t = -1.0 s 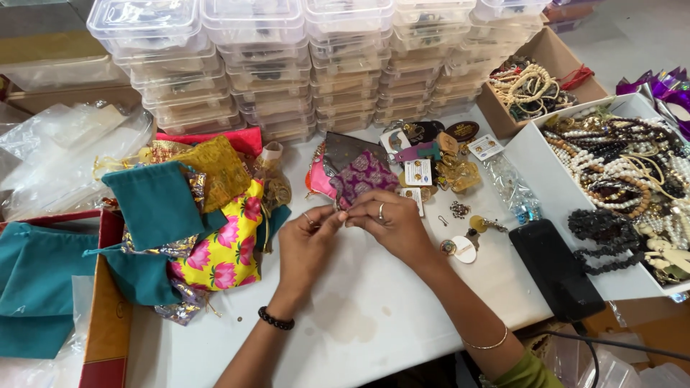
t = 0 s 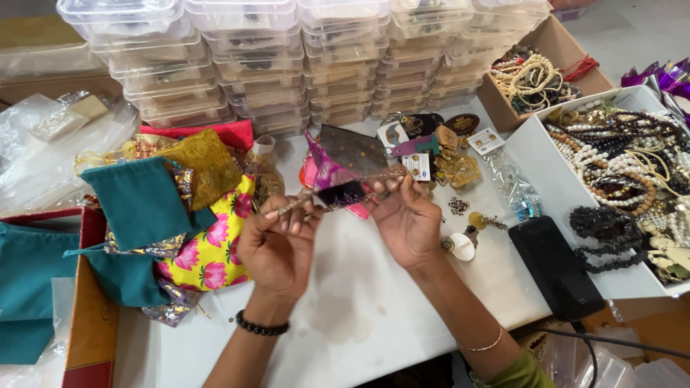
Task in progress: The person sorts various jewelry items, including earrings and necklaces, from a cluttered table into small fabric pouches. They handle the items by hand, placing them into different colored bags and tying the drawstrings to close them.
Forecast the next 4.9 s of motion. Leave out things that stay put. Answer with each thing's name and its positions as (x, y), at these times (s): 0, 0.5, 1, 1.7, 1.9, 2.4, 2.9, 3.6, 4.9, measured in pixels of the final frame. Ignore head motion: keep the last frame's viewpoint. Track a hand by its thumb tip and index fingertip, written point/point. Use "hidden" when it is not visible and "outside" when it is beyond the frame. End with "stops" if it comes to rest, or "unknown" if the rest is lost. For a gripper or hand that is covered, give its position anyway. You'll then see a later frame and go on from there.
purple brocade drawstring pouch: (336, 180) (327, 208) (347, 225) (310, 210) (304, 206) (322, 214) (329, 217) (336, 220) (343, 209)
left hand: (268, 213)/(275, 227) (352, 270)/(356, 261) (362, 255)/(349, 192) (340, 230)/(307, 181) (318, 223)/(314, 183) (334, 233)/(310, 187) (342, 235)/(318, 188) (343, 237)/(320, 190) (333, 213)/(325, 198)
right hand: (410, 173)/(402, 181) (353, 232)/(355, 206) (356, 226)/(356, 209) (414, 178)/(395, 179) (508, 144)/(476, 148) (442, 196)/(441, 178) (438, 187)/(447, 165) (433, 171)/(442, 163) (367, 197)/(360, 195)

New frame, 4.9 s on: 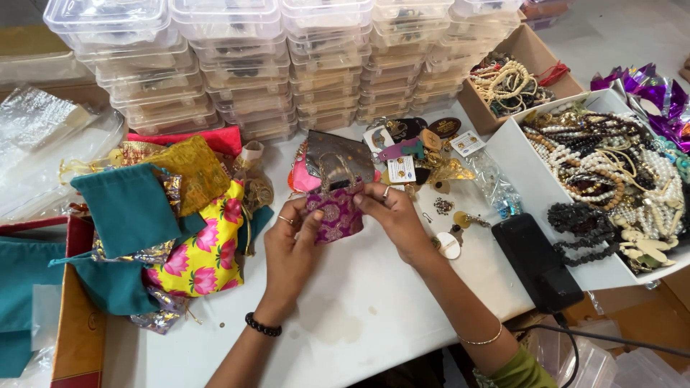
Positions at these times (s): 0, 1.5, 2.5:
purple brocade drawstring pouch: (335, 212) (146, 177) (125, 191)
left hand: (325, 216)/(317, 202) (138, 196)/(79, 178) (313, 207)/(298, 185)
right hand: (358, 201)/(351, 198) (372, 187)/(359, 184) (370, 170)/(366, 166)

